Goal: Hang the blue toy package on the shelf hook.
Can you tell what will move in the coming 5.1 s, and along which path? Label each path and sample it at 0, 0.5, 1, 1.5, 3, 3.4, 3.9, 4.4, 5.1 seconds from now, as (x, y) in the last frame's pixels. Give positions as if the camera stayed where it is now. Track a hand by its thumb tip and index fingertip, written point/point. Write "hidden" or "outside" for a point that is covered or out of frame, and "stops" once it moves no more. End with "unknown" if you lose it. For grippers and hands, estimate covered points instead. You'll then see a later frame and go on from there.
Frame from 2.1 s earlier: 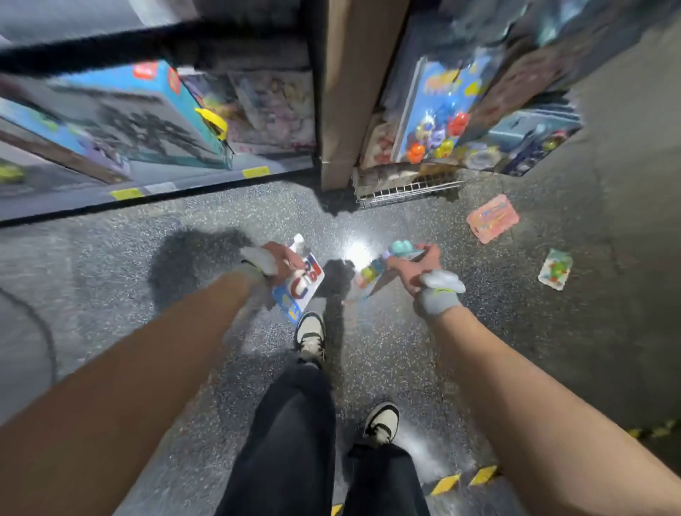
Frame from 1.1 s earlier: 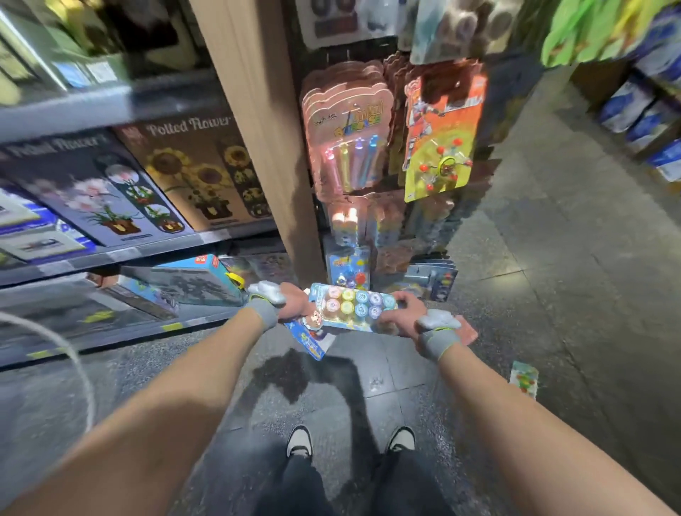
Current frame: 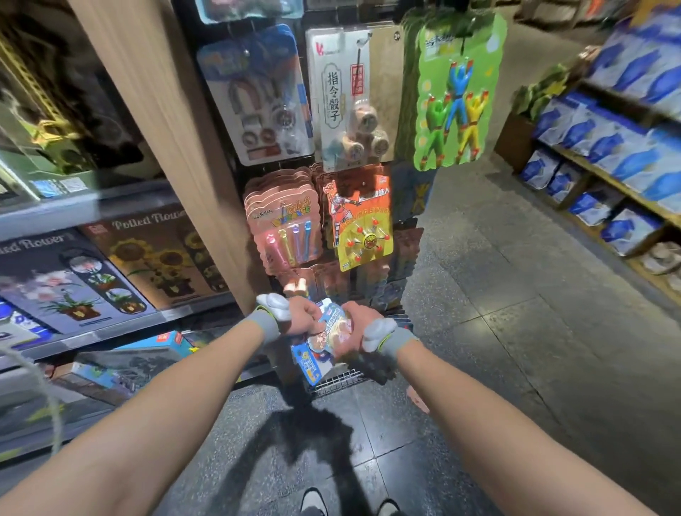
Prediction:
blue magnet toy package: (316, 360) (317, 337) (318, 330) (347, 324) (349, 318) (355, 311) (345, 308) (307, 285) (281, 183)
pastel stamp set package: (335, 325) (360, 304) (398, 291) (421, 266) (404, 263) (410, 262) stops
left hand: (321, 326)/(309, 326) (310, 329)/(317, 321) (315, 325)/(318, 298) (345, 319)/(342, 303) (347, 303)/(338, 302) (359, 278)/(349, 289) (356, 261)/(333, 276) (309, 242)/(298, 252) (252, 142)/(252, 152)
right hand: (333, 351)/(343, 317) (353, 323)/(375, 297) (390, 297)/(415, 278) (412, 264)/(436, 249) (397, 262)/(416, 266) (407, 267)/(434, 257) (361, 258)/(352, 270) (307, 235)/(312, 245) (297, 120)/(295, 126)

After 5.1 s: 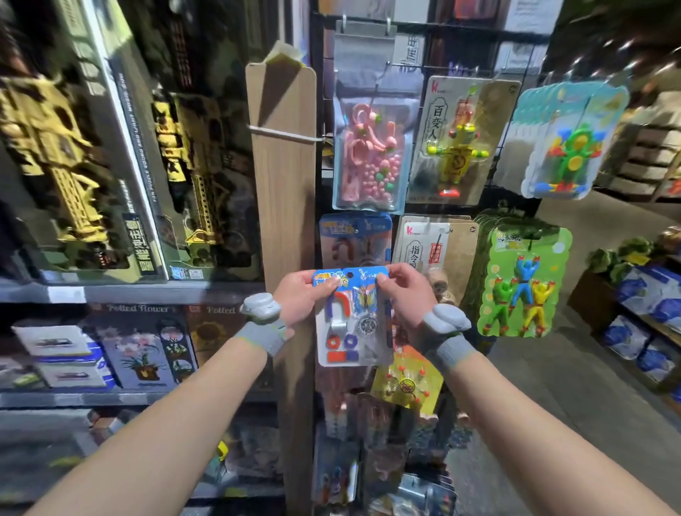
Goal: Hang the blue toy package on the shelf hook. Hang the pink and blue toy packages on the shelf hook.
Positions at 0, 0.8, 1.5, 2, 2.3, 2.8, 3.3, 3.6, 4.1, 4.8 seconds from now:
blue magnet toy package: (353, 317) (355, 275) (355, 263) stops
left hand: (340, 283)/(337, 288) (340, 236)/(340, 237) (344, 231)/(317, 241) (329, 247)/(315, 261) (358, 340)/(334, 354) outside outside outside outside outside
right hand: (380, 275)/(377, 278) (383, 229)/(385, 233) (381, 230)/(389, 234) (396, 250)/(400, 258) (394, 324)/(406, 347) outside outside outside outside outside

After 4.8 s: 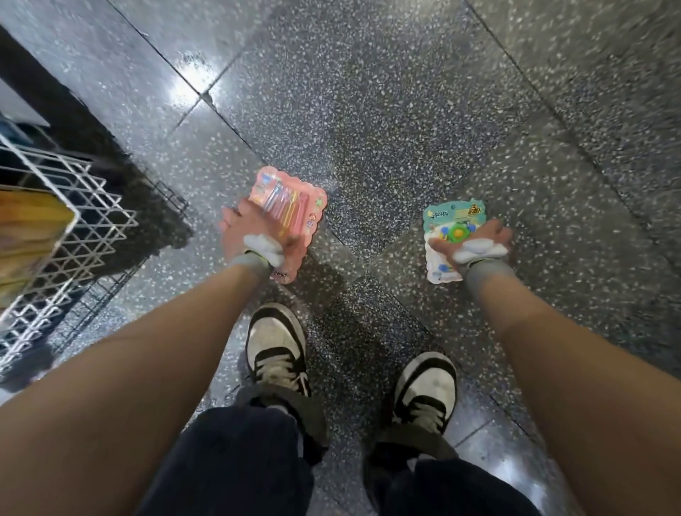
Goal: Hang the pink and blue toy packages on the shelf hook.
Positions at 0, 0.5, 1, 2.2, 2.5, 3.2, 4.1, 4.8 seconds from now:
pink scalloped toy package: (285, 218) (288, 237) (99, 489) hidden hidden hidden hidden hidden
blue package with green robot toy: (454, 240) (438, 241) hidden hidden hidden hidden hidden hidden
left hand: (304, 237)/(248, 217) (282, 232)/(263, 226) outside unknown
right hand: (428, 240)/(490, 229) (410, 236)/(484, 219) unknown

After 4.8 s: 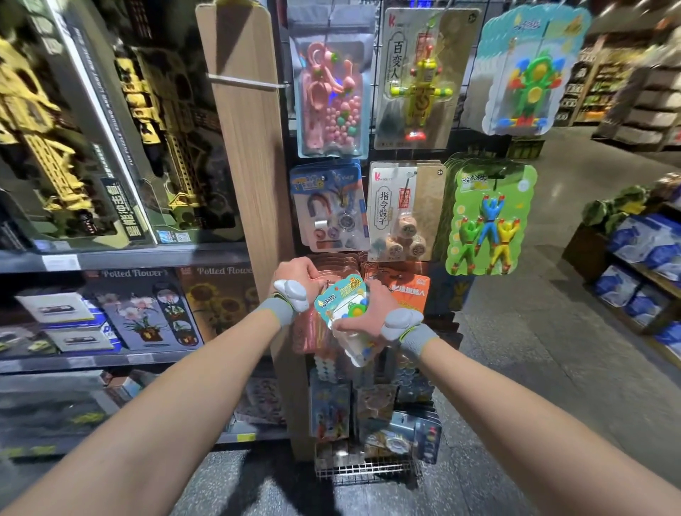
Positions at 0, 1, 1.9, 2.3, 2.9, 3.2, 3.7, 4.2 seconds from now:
pink scalloped toy package: (312, 319) (326, 318) stops
blue package with green robot toy: (350, 317) (368, 294) (489, 139) (536, 83) (549, 72) stops
left hand: (323, 278)/(316, 280) (360, 251)/(357, 262) (494, 70)/(482, 79) (549, 5)/(535, 19) outside/(553, 3) outside (550, 0)/(532, 5) (526, 10)/(518, 13)
right hand: (333, 325)/(360, 292) (373, 243)/(381, 244) (503, 67)/(511, 78) (563, 1)/(567, 13) outside/(581, 0) outside outside/(573, 4) outside

